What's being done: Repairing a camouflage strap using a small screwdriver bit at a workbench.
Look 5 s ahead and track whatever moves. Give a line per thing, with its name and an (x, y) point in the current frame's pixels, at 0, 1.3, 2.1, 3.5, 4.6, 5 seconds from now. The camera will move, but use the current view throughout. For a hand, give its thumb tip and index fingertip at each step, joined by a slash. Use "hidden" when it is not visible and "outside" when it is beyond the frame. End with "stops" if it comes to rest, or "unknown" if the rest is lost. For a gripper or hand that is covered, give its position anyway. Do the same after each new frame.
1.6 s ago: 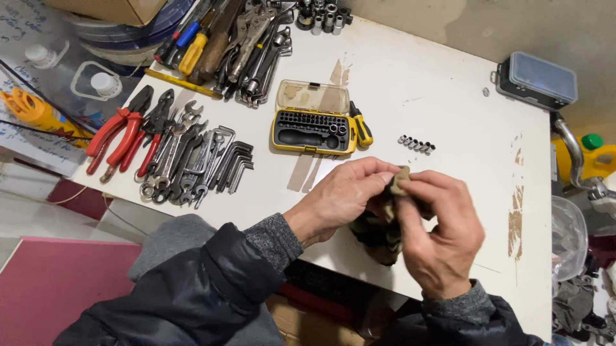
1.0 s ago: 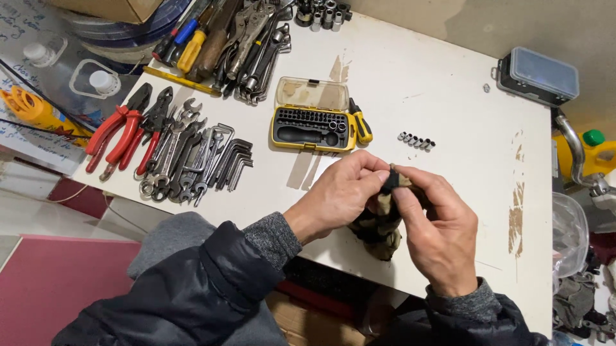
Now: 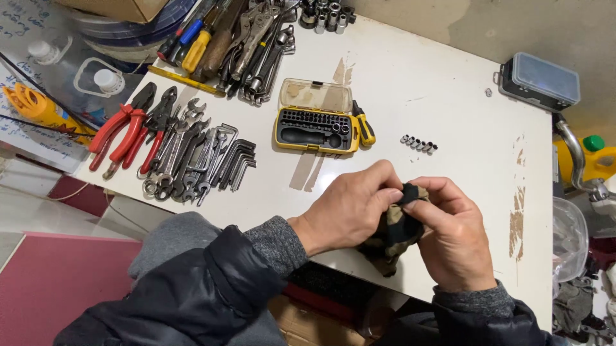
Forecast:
camouflage cloth: (393, 231) (383, 242) (383, 238) (382, 234) (386, 234) (378, 241)
left hand: (396, 194)/(394, 193) (397, 195)/(388, 204) (407, 193)/(405, 190) (400, 188)/(397, 188) (396, 198)/(392, 201) (400, 196)/(389, 202)
right hand: (408, 205)/(411, 186) (407, 211)/(412, 203) (420, 206)/(425, 188) (409, 198)/(412, 182) (409, 212)/(409, 195) (413, 215)/(410, 198)

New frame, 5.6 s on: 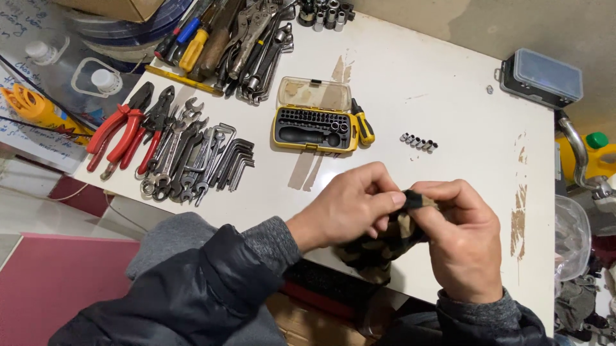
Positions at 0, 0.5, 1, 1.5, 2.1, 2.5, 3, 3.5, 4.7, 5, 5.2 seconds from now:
camouflage cloth: (383, 242) (395, 239) (383, 244) (381, 245) (392, 244) (377, 246) (381, 242) (389, 244) (384, 239) (380, 241) (380, 242)
right hand: (417, 208)/(419, 194) (416, 207)/(421, 201) (412, 211)/(417, 205) (411, 215)/(410, 198) (418, 207)/(423, 198) (408, 210)/(408, 202) (407, 204)/(411, 190) (409, 206)/(415, 198) (419, 185)/(423, 180) (413, 193)/(414, 182) (418, 191)/(424, 174)

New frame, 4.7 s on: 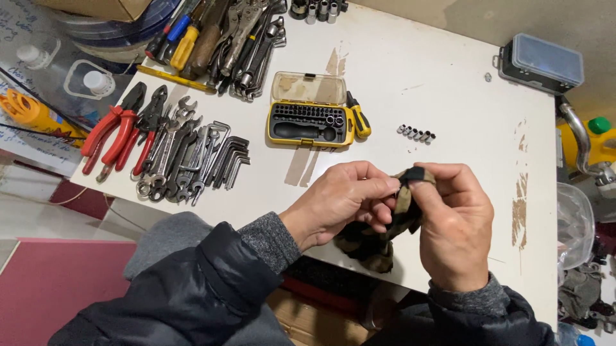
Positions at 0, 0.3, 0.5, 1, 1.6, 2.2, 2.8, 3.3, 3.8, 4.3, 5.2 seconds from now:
camouflage cloth: (381, 233) (377, 235) (377, 235) (376, 233) (377, 231) (378, 222) (362, 162) (374, 185) (381, 179) (379, 168) (378, 167)
small silver socket: hidden hidden hidden (396, 185) (394, 182) (385, 177) (381, 174) (377, 172) (387, 174) hidden hidden
left hand: (397, 184)/(389, 190) (397, 182)/(393, 188) (399, 183)/(391, 188) (391, 181)/(391, 186) (389, 177)/(390, 185) (380, 169)/(384, 175) (369, 164)/(374, 166) (374, 168)/(380, 173) (384, 171)/(388, 176) (388, 166)/(393, 173) (386, 164)/(394, 166)
right hand: (415, 177)/(419, 171) (409, 185)/(410, 174) (414, 183)/(420, 165) (413, 181)/(421, 165) (412, 179)/(416, 172) (429, 174)/(426, 157) (370, 180)/(379, 155) (402, 169)/(399, 158) (412, 165)/(415, 153) (410, 167)/(406, 152) (390, 175)/(396, 144)

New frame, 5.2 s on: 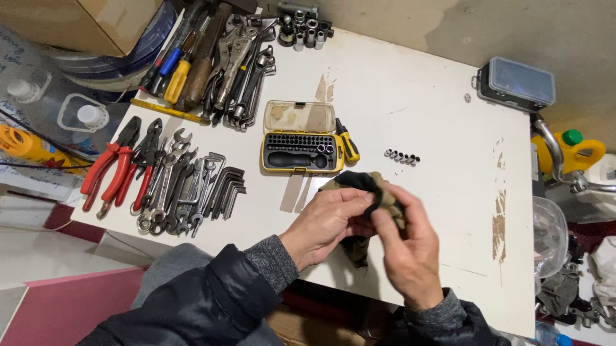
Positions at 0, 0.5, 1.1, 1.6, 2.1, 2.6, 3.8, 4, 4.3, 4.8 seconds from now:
camouflage cloth: (367, 206) (366, 204) (366, 207) (367, 208) (370, 209) (368, 210) (375, 215) (371, 214) (376, 217) (380, 217)
small silver socket: hidden hidden hidden hidden (377, 198) hidden hidden (381, 197) (387, 206) (387, 207)
left hand: (374, 199)/(382, 200) (376, 198)/(383, 203) (379, 199)/(386, 205) (377, 201)/(378, 204) (377, 199)/(386, 204) (379, 197)/(380, 206) (385, 205)/(387, 211) (379, 197)/(383, 202) (384, 204)/(390, 209) (385, 203)/(390, 210)
right hand: (378, 214)/(383, 183) (385, 210)/(385, 187) (384, 209)/(379, 193) (384, 209)/(380, 194) (394, 209)/(390, 194) (390, 208)/(385, 194) (403, 202)/(402, 190) (395, 210)/(395, 192) (406, 202)/(405, 190) (409, 201)/(408, 189)

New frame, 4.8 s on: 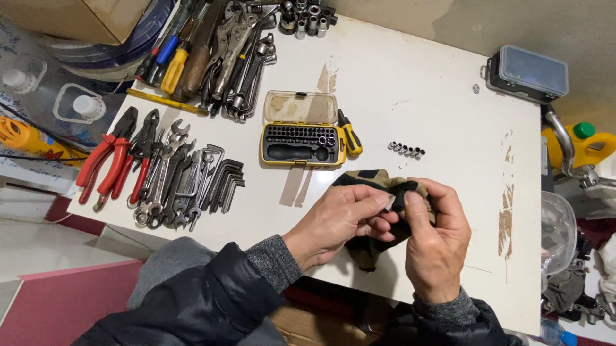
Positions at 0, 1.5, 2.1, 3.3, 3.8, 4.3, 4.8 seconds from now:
left hand: (388, 199)/(394, 206) (387, 203)/(393, 206) (388, 200)/(394, 203) (386, 198)/(392, 210) (387, 198)/(395, 208) (389, 198)/(390, 221) (384, 196)/(382, 199)
right hand: (413, 197)/(412, 185) (401, 200)/(399, 185) (410, 198)/(410, 186) (396, 208)/(393, 192) (404, 203)/(402, 190) (401, 206)/(402, 194) (393, 209)/(391, 191)

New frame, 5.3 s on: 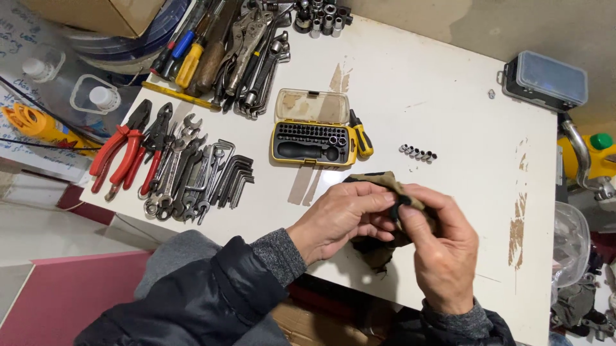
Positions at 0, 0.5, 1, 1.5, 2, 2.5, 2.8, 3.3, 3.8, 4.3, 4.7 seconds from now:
camouflage cloth: (384, 215) (388, 221) (387, 218) (385, 223) (388, 225) (387, 225) (385, 227) (388, 233) (383, 233) (383, 231) (384, 227)
small silver socket: hidden (396, 201) hidden hidden hidden (387, 207) (389, 200) (393, 210) (384, 214) hidden hidden
left hand: (395, 197)/(396, 202) (393, 195)/(392, 202) (399, 206)/(395, 207) (392, 208)/(388, 203) (391, 212)/(389, 211) (385, 197)/(385, 203) (385, 191)/(384, 197) (387, 198)/(391, 205) (389, 196)/(379, 212) (392, 213)/(392, 220) (391, 197)/(390, 206)
right hand: (407, 210)/(407, 191) (419, 205)/(417, 191) (418, 203)/(420, 192) (403, 210)/(399, 200) (405, 211)/(403, 203) (404, 212)/(411, 193) (409, 207)/(404, 197) (401, 215)/(399, 204) (392, 219)/(388, 213) (393, 220)/(394, 220) (391, 227)/(394, 209)

